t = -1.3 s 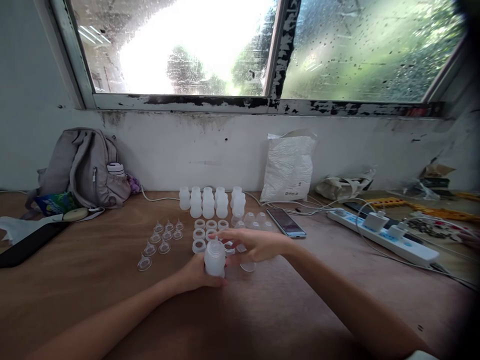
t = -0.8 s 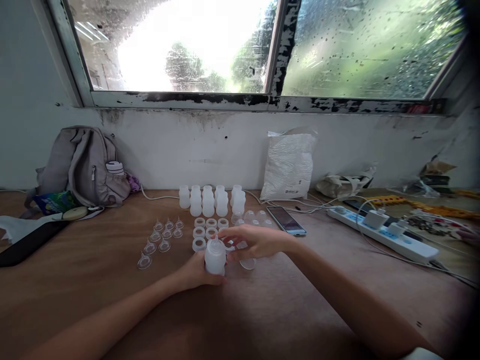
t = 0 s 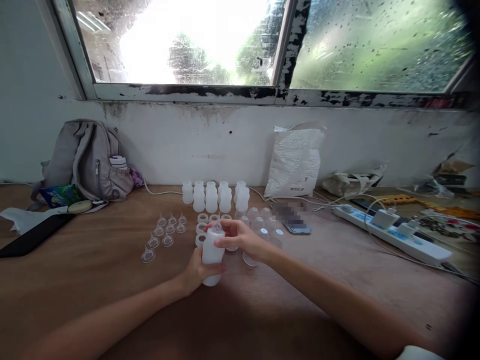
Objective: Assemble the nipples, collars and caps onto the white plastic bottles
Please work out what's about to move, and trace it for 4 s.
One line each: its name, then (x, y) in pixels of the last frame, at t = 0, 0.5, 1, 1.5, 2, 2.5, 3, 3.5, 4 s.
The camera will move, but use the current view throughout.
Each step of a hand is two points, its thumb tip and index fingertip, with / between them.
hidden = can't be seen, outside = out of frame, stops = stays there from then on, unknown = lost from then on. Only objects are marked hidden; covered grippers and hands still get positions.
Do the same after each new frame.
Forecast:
white plastic bottle: (212, 265) (217, 271) (210, 234) (216, 254) (217, 257) (217, 257) (213, 253) (216, 266) (228, 292)
white collar with nipple: (216, 235) (225, 250) (217, 217) (222, 242) (217, 242) (219, 241) (222, 239) (232, 268) (246, 288)
clear dome cap: (251, 259) (251, 259) (251, 257) (252, 256) (240, 209) (221, 236) (229, 234) (248, 269) (258, 286)
left hand: (226, 268)/(220, 262) (228, 283)/(226, 274) (222, 240)/(216, 223) (230, 272)/(227, 241) (229, 277)/(227, 258) (228, 276)/(229, 257) (226, 266)/(222, 244) (225, 267)/(221, 259) (238, 292)/(237, 296)
right hand: (216, 244)/(207, 230) (210, 254)/(211, 250) (203, 216)/(208, 217) (251, 258)/(245, 242) (241, 214)/(232, 198) (220, 247)/(214, 229) (231, 244)/(220, 232) (250, 255)/(249, 264) (253, 258)/(242, 274)

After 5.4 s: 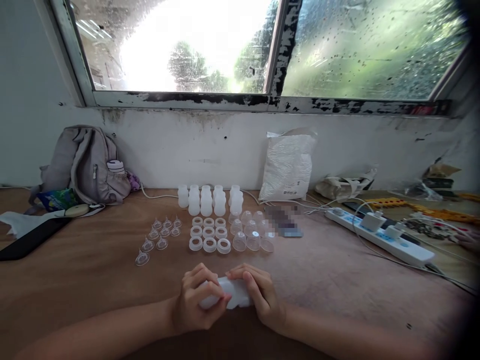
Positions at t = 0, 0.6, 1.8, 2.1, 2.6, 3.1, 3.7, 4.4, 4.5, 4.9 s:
white plastic bottle: (215, 294) (210, 274) (166, 197) (161, 191) (176, 192) (180, 195) stops
white collar with nipple: (233, 293) (224, 276) (163, 184) (159, 181) (176, 185) (179, 187) stops
clear dome cap: (243, 292) (232, 276) (162, 177) (158, 175) (175, 180) (179, 182) stops
white plastic bottle: (183, 197) (183, 197) (183, 197) (181, 195) (189, 194) (211, 244) (200, 232) (177, 231) stops
clear silicone nipple: (161, 243) (161, 243) (161, 243) (161, 243) (161, 243) (161, 243) (161, 243) (162, 243) (161, 243) (185, 261)
left hand: (224, 294)/(224, 297) (219, 257)/(214, 264) (168, 197)/(166, 189) (164, 190)/(161, 186) (178, 192)/(176, 187) (183, 196)/(180, 189) (168, 215)/(167, 215) (161, 245)/(161, 240) (160, 243)/(161, 239) (177, 266)/(183, 256)
right hand: (247, 275)/(230, 280) (240, 274)/(225, 271) (181, 184)/(183, 178) (177, 189)/(179, 184) (187, 181)/(185, 175) (213, 240)/(205, 224) (201, 237)/(202, 212) (186, 240)/(185, 222) (193, 243)/(193, 236) (200, 244)/(196, 243)

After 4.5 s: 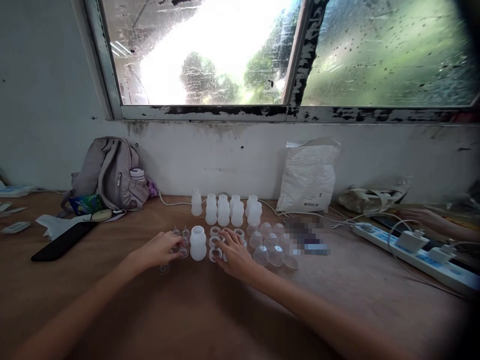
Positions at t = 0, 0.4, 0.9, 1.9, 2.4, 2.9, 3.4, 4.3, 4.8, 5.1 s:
clear silicone nipple: (181, 253) (208, 275) (231, 258) (233, 269) (233, 272) (234, 273) stops
white screw collar: (216, 255) (220, 249) (245, 260) (237, 272) (232, 272) (234, 273) stops
left hand: (184, 254)/(183, 250) (206, 282)/(210, 271) (234, 267)/(232, 257) (239, 278)/(238, 260) (237, 271)/(231, 267) (235, 274)/(235, 265) (233, 273)/(235, 267) (237, 277)/(239, 264) (236, 275)/(236, 272) (237, 274)/(236, 274)
right hand: (215, 256)/(214, 249) (224, 259)/(220, 257) (247, 273)/(248, 273) (240, 278)/(239, 261) (239, 275)/(238, 266) (238, 272)/(238, 267) (237, 273)/(237, 270) (240, 269)/(241, 271) (239, 273)/(240, 275) (237, 274)/(235, 271)

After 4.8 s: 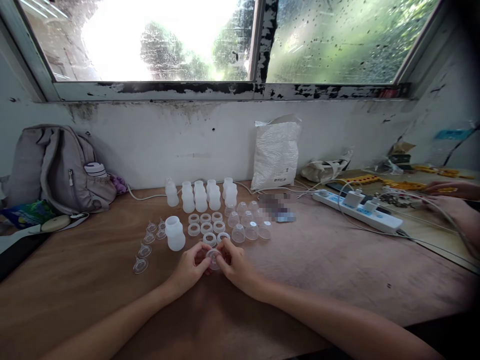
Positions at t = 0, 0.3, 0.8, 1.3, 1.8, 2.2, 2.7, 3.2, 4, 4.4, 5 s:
left hand: (214, 257)/(214, 254) (215, 256)/(214, 256) (214, 258)/(216, 257) (216, 261)/(218, 241) (217, 264)/(218, 247) (216, 267)/(218, 252) (216, 262)/(218, 245) (216, 262)/(216, 247) (212, 263)/(215, 247) (212, 264)/(216, 248) (209, 249)/(210, 251)
right hand: (217, 255)/(218, 257) (215, 256)/(214, 253) (216, 258)/(215, 255) (214, 252)/(214, 248) (214, 253)/(215, 249) (213, 254)/(215, 251) (215, 248)/(217, 249) (215, 249)/(215, 249) (213, 252)/(214, 248) (214, 248)/(217, 252) (213, 256)/(211, 251)

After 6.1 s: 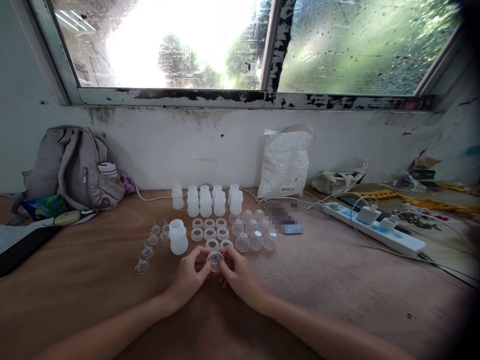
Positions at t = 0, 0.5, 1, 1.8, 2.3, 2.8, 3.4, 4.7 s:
white plastic bottle: (178, 237) (178, 237) (178, 237) (178, 237) (178, 237) (178, 238) (207, 266) (202, 266)
clear silicone nipple: (215, 261) (215, 267) (215, 269) (213, 261) (217, 261) (225, 252) (208, 240) (201, 227)
white screw collar: (215, 261) (215, 267) (215, 269) (210, 265) (213, 264) (217, 255) (208, 248) (200, 237)
left hand: (215, 261)/(214, 257) (217, 264)/(213, 264) (217, 264)/(215, 267) (216, 262)/(211, 258) (212, 260)/(215, 255) (186, 245)/(187, 233) (215, 266)/(215, 245) (212, 269)/(213, 264)
right hand: (217, 258)/(215, 258) (216, 263)/(218, 266) (216, 265)/(220, 269) (218, 255)/(216, 260) (218, 255)/(216, 260) (222, 255)/(221, 250) (215, 247)/(210, 241) (216, 224)/(207, 226)

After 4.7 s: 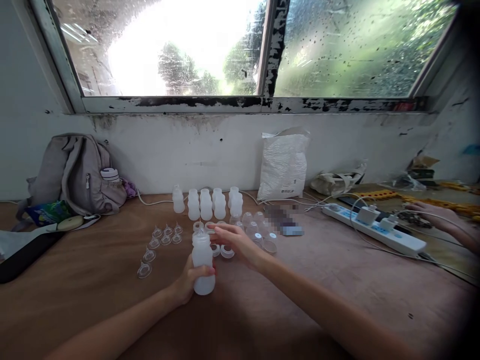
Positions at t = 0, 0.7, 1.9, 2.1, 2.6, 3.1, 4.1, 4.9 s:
white plastic bottle: (203, 269) (208, 278) (213, 289) (213, 283) (216, 287) (211, 269) (208, 263) (204, 263)
clear silicone nipple: (201, 230) (212, 239) (217, 256) (219, 254) (226, 262) (219, 245) (217, 228) (234, 248)
white screw collar: (201, 240) (211, 248) (216, 263) (218, 259) (224, 267) (217, 249) (215, 237) (225, 251)
clear dome cap: (243, 244) (243, 244) (243, 244) (243, 244) (243, 244) (243, 244) (233, 210) (236, 246)
left hand: (212, 271)/(213, 267) (219, 281)/(217, 276) (221, 292)/(223, 281) (223, 290)/(223, 282) (230, 299)/(232, 269) (224, 280)/(220, 269) (205, 243)/(222, 250) (194, 237)/(203, 243)
right hand: (216, 227)/(207, 228) (206, 254)/(199, 238) (204, 270)/(201, 267) (202, 266)/(198, 253) (206, 271)/(203, 254) (204, 257)/(203, 244) (237, 211)/(232, 204) (237, 260)/(230, 242)

